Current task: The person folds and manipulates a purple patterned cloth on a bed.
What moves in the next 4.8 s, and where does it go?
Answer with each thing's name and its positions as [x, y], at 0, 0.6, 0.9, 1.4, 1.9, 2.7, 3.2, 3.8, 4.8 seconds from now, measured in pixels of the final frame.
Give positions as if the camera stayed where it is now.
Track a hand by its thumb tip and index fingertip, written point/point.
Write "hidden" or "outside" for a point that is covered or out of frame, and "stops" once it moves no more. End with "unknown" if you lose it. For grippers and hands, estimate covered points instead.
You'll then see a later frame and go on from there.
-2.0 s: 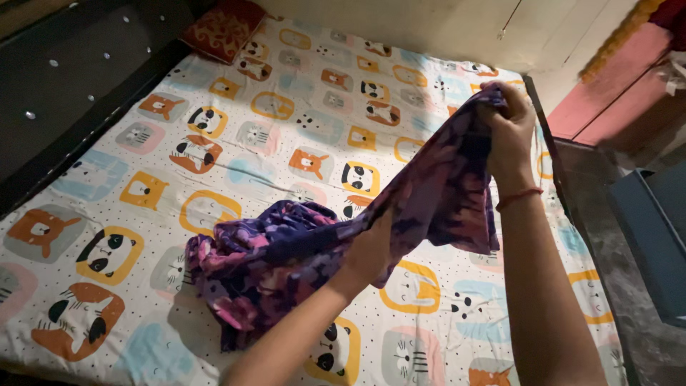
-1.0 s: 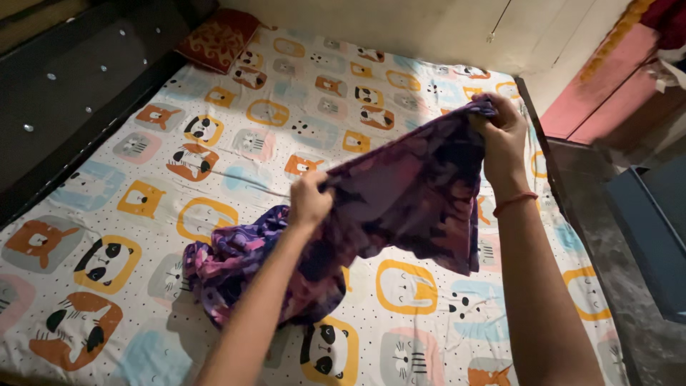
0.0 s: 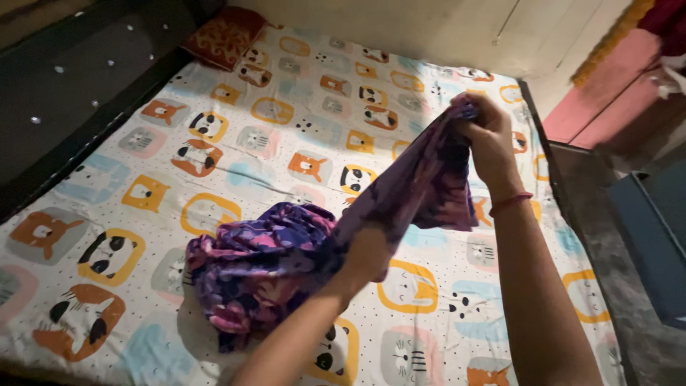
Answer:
purple floral cloth: [327, 244] [317, 239] [362, 227] [328, 180] [324, 201] [321, 221] [319, 205] [321, 213] [338, 216]
left hand: [387, 243]/[384, 228] [372, 232]/[370, 201] [357, 215]/[359, 200] [284, 108]/[299, 104] [287, 123]/[304, 109] [280, 147]/[288, 138] [303, 144]/[305, 134] [322, 150]/[320, 146] [347, 187]/[332, 151]
right hand: [458, 126]/[455, 105] [479, 117]/[483, 98] [477, 123]/[479, 103] [470, 148]/[470, 133] [464, 143]/[467, 134] [450, 164]/[450, 156] [469, 150]/[466, 143] [494, 151]/[490, 141] [514, 153]/[506, 144]

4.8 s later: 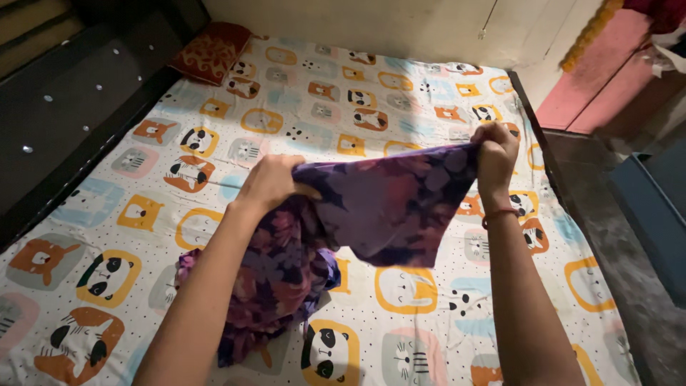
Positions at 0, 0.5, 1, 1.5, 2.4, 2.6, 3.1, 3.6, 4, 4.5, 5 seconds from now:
purple floral cloth: [316, 227] [305, 222] [317, 261] [323, 255] [308, 247] [308, 246] [317, 256] [314, 242] [314, 244] [296, 247] [284, 261]
left hand: [321, 198]/[304, 163] [265, 183]/[281, 168] [356, 203]/[336, 151] [361, 179]/[353, 162] [314, 163]/[304, 146] [318, 154]/[307, 138] [335, 153]/[325, 138] [312, 145]/[301, 130] [289, 144]/[278, 128] [265, 147]/[257, 129] [252, 171]/[241, 155]
right hand: [487, 148]/[477, 140] [488, 140]/[472, 137] [390, 171]/[378, 148] [370, 200]/[378, 163] [401, 205]/[403, 201] [396, 211]/[391, 207] [346, 229]/[359, 218] [390, 230]/[399, 222] [429, 215]/[436, 212] [409, 252]/[412, 252] [409, 240]/[409, 246]

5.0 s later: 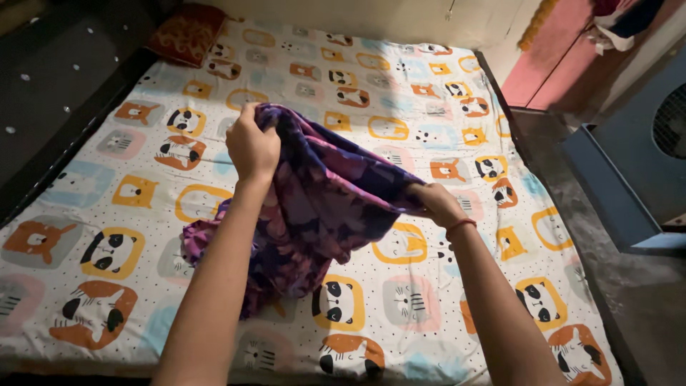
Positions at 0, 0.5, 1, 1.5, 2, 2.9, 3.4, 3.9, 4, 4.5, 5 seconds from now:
purple floral cloth: [300, 206] [312, 198] [330, 201] [345, 212] [349, 199] [338, 183] [322, 200] [308, 205] [304, 202] [337, 208] [413, 206]
left hand: [271, 121]/[262, 106] [279, 121]/[270, 110] [282, 135]/[266, 123] [322, 135]/[313, 120] [324, 129]/[320, 109] [246, 142]/[234, 128] [232, 155]/[217, 153] [201, 167]/[205, 180] [203, 158]/[203, 175] [269, 168]/[264, 173] [456, 171]/[445, 163]
right hand: [406, 186]/[405, 193] [430, 180]/[431, 175] [423, 211]/[413, 207] [388, 212]/[376, 214] [389, 194]/[392, 178] [433, 121]/[426, 112] [427, 140]/[413, 143] [414, 123]/[413, 132] [412, 126]/[410, 134] [441, 131]/[426, 125] [508, 142]/[503, 136]

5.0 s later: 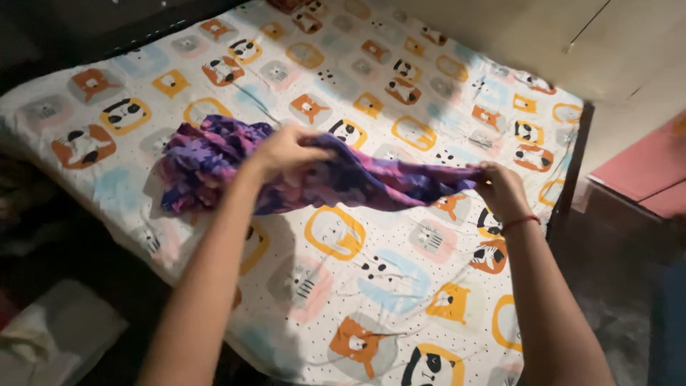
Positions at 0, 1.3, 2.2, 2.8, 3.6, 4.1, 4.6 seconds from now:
purple floral cloth: [300, 180] [319, 220] [325, 215] [314, 196] [301, 196] [293, 185] [331, 184]
left hand: [327, 158]/[331, 149] [441, 334]/[434, 320] [419, 301]/[422, 293] [400, 263]/[402, 252] [334, 252]/[339, 250] [331, 187]/[338, 181] [343, 144]/[346, 135]
right hand: [475, 184]/[472, 174] [436, 305]/[428, 306] [468, 300]/[461, 288] [478, 272]/[481, 262] [490, 230]/[495, 221] [531, 218]/[529, 207] [558, 213]/[557, 200]

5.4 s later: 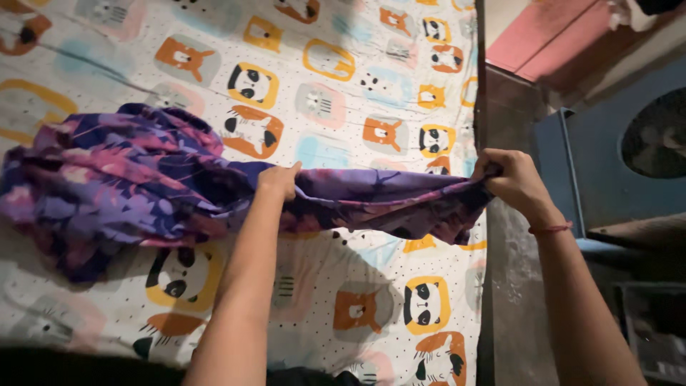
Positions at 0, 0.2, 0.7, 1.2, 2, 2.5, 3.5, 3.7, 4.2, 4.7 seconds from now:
purple floral cloth: [220, 193] [229, 195] [272, 155] [223, 199] [270, 127] [278, 159] [276, 166] [265, 151] [286, 152] [260, 173]
left hand: [288, 191]/[297, 161] [288, 185]/[296, 168] [275, 69]/[285, 67] [291, 236]/[298, 231] [230, 8]/outside [233, 85]/[236, 77] [235, 84]/[225, 81] [215, 77]/[216, 74] [258, 85]/[230, 79] [328, 92]/[313, 82]
right hand: [493, 183]/[479, 175] [502, 188]/[490, 180] [500, 180]/[499, 175] [497, 176]/[491, 167] [547, 140]/[539, 129] [560, 138]/[549, 123] [555, 103]/[547, 93] [554, 111]/[528, 111] [567, 64]/[534, 48] [531, 81]/[497, 67]

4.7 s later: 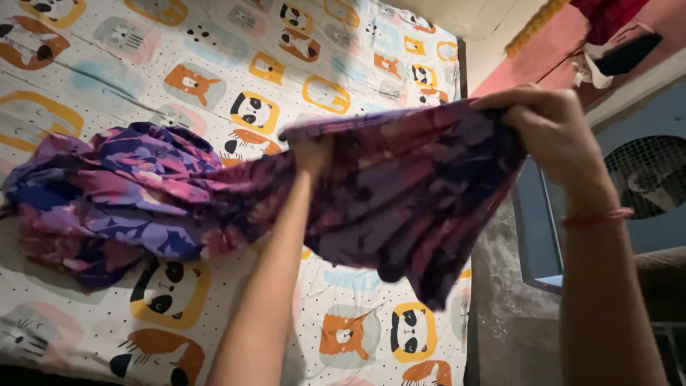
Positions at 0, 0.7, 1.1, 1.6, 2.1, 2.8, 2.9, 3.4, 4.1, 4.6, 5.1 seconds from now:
purple floral cloth: [268, 193] [267, 210] [243, 200] [273, 199] [271, 171] [281, 194] [286, 188] [292, 164] [292, 222] [181, 204] [194, 214]
left hand: [331, 124]/[317, 115] [355, 190]/[336, 167] [331, 205]/[318, 170] [288, 161]/[294, 149] [256, 135]/[258, 115] [255, 168]/[249, 159] [264, 161]/[252, 154] [313, 81]/[304, 77] [341, 127]/[337, 124] [344, 153]/[346, 142] [323, 174]/[333, 147]
right hand: [510, 116]/[483, 104] [481, 113]/[455, 99] [498, 130]/[473, 122] [496, 147]/[476, 131] [543, 122]/[524, 108] [529, 155]/[519, 145] [533, 161]/[522, 156] [523, 178]/[518, 169] [419, 191]/[425, 155] [333, 167]/[329, 159] [343, 160]/[342, 144]

